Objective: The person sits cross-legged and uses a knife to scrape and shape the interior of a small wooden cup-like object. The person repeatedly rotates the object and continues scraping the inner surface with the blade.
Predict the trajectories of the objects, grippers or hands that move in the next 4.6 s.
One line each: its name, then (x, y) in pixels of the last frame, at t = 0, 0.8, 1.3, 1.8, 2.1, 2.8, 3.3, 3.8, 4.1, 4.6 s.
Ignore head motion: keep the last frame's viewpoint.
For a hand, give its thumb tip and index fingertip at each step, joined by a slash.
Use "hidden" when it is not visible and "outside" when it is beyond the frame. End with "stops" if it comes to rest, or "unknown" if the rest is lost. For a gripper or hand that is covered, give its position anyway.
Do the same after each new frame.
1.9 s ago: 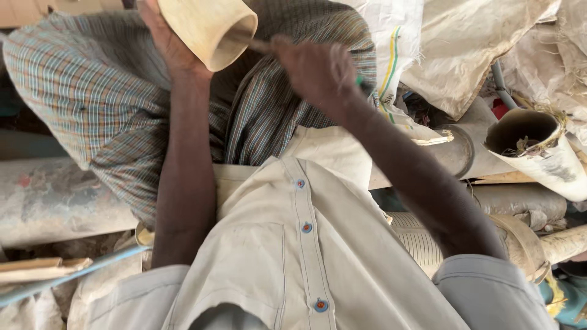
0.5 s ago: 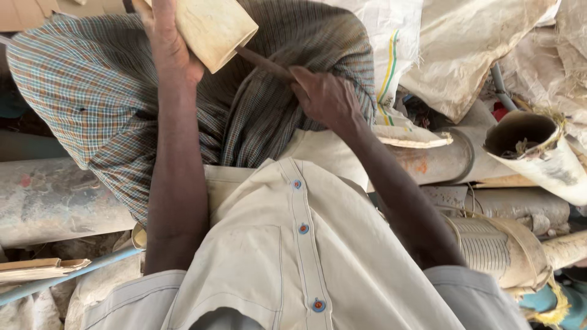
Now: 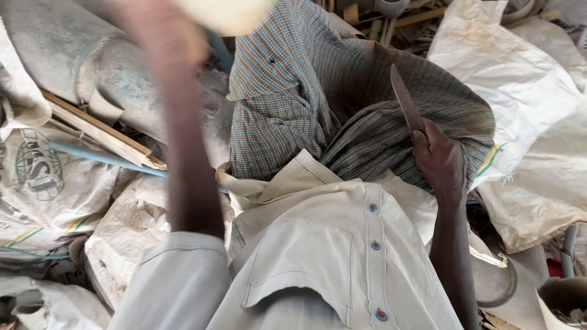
cream-colored hollow tube: (291, 35) (126, 11) (308, 13) (343, 33) (347, 34) (356, 48) (364, 54) (373, 52) (372, 46) (368, 49)
knife with green handle: (417, 128) (428, 127) (405, 124) (413, 112) (422, 102) (379, 122) (407, 103) (402, 102) (372, 115) (363, 121)
right hand: (415, 129)/(417, 117) (423, 132)/(423, 120) (403, 154)/(424, 124) (410, 135)/(430, 106) (418, 124)/(432, 95) (384, 130)/(395, 102) (404, 122)/(412, 111) (391, 119)/(401, 92) (368, 131)/(375, 109) (369, 126)/(382, 99)

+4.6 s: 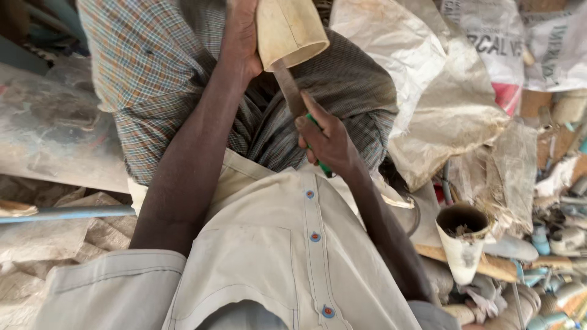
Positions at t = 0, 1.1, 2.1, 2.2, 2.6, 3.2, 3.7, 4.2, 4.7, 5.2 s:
cream-colored hollow tube: (289, 26) (295, 23) (273, 20) (269, 19) (268, 16) (264, 16) (279, 31) (273, 28) (270, 35) (276, 43)
knife with green handle: (299, 108) (315, 94) (311, 108) (312, 107) (324, 81) (335, 78) (336, 89) (320, 87) (313, 118) (303, 125)
left hand: outside outside outside outside outside outside outside outside outside (263, 9)/(247, 5)
right hand: (307, 113)/(314, 82) (313, 107)/(324, 76) (309, 111)/(316, 84) (314, 112)/(320, 87) (336, 95)/(332, 64) (339, 89)/(344, 66) (334, 101)/(335, 86) (327, 105)/(331, 82) (309, 127)/(316, 99) (307, 132)/(311, 111)

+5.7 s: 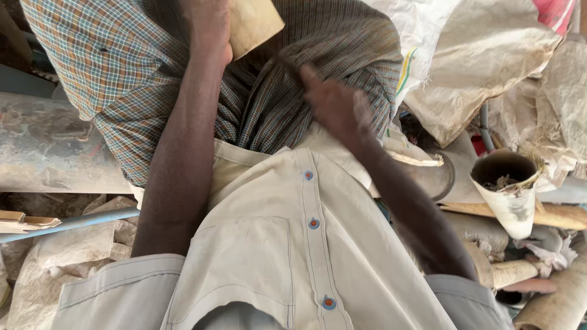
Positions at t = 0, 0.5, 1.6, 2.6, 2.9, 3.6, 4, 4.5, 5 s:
cream-colored hollow tube: (252, 20) (249, 19) (258, 23) (256, 18) (254, 12) outside outside outside outside
knife with green handle: (299, 78) (316, 67) (311, 85) (294, 90) (320, 82) (323, 70) (304, 86) (293, 80) (290, 66)
right hand: (309, 89)/(316, 86) (320, 80)/(323, 65) (313, 97)/(317, 83) (292, 103)/(297, 76) (314, 96)/(320, 65) (316, 88)/(323, 63) (303, 97)/(312, 60) (289, 92)/(296, 58) (293, 83)/(298, 56)

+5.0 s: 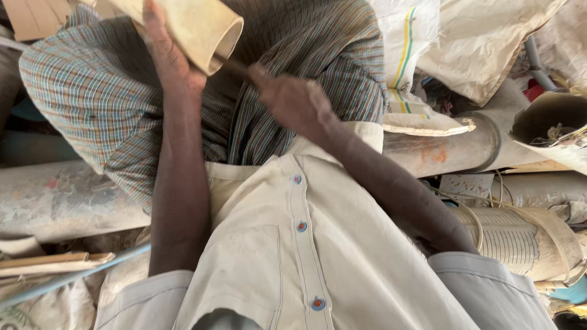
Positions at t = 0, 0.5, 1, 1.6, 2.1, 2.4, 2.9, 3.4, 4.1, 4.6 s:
cream-colored hollow tube: (188, 22) (188, 22) (189, 20) (204, 31) (209, 38) (215, 36) (214, 37) (214, 32) (210, 39) (208, 44)
knife with green handle: (252, 77) (257, 62) (249, 87) (271, 66) (270, 112) (294, 71) (279, 86) (270, 99) (274, 84) (267, 104)
left hand: (153, 17)/(146, 8) (143, 17)/outside (129, 22)/outside (154, 16)/outside (163, 14)/(156, 2) (177, 15)/(149, 12) (169, 16)/(152, 9) (170, 16)/(151, 14) (168, 15)/(150, 19) (164, 18)/(163, 18)
right hand: (260, 92)/(257, 64) (274, 75)/(270, 53) (245, 105)/(243, 64) (279, 85)/(274, 55) (271, 121)/(266, 89) (291, 87)/(291, 61) (280, 104)/(278, 71) (277, 119)/(273, 85) (281, 101)/(280, 72) (278, 109)/(271, 81)

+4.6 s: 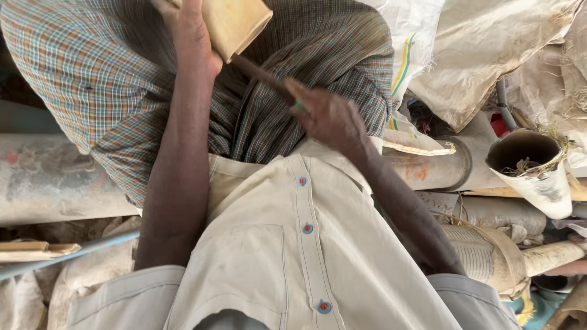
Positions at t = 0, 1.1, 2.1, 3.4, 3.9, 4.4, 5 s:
cream-colored hollow tube: (231, 20) (241, 15) (229, 7) (264, 13) (263, 22) (242, 7) outside
knife with green handle: (289, 94) (277, 88) (300, 56) (295, 86) (285, 87) (286, 97) (304, 74)
left hand: outside outside outside (228, 0)/outside (238, 1)/outside outside (263, 13)/outside
right hand: (299, 102)/(297, 72) (277, 100)/(280, 64) (303, 82)/(305, 48) (291, 93)/(297, 61) (276, 97)/(282, 65) (295, 103)/(282, 76) (309, 87)/(315, 57)

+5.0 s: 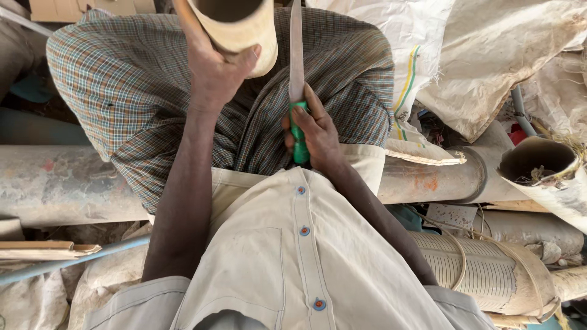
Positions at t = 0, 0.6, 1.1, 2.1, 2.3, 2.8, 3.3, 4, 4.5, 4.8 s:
cream-colored hollow tube: (235, 27) (260, 11) (256, 37) (248, 29) (240, 28) (215, 27) (222, 29) (218, 36) (225, 32) (229, 30)
knife with green handle: (297, 94) (299, 80) (347, 48) (295, 89) (299, 67) (285, 113) (284, 91) (289, 87) (280, 86) (249, 96)
left hand: (255, 44)/outside (272, 57)/outside (273, 74)/(258, 26) (208, 39)/(258, 19) (196, 32)/(235, 6) (161, 29)/outside (175, 6)/outside (179, 14)/(157, 5) (185, 18)/(191, 3) (185, 13)/outside
right hand: (301, 106)/(307, 79) (297, 94)/(304, 62) (339, 61)/(348, 23) (292, 72)/(303, 41) (287, 87)/(308, 49) (296, 149)/(296, 113) (292, 121)/(289, 92) (289, 121)/(288, 84) (281, 114)/(282, 77) (261, 124)/(258, 89)

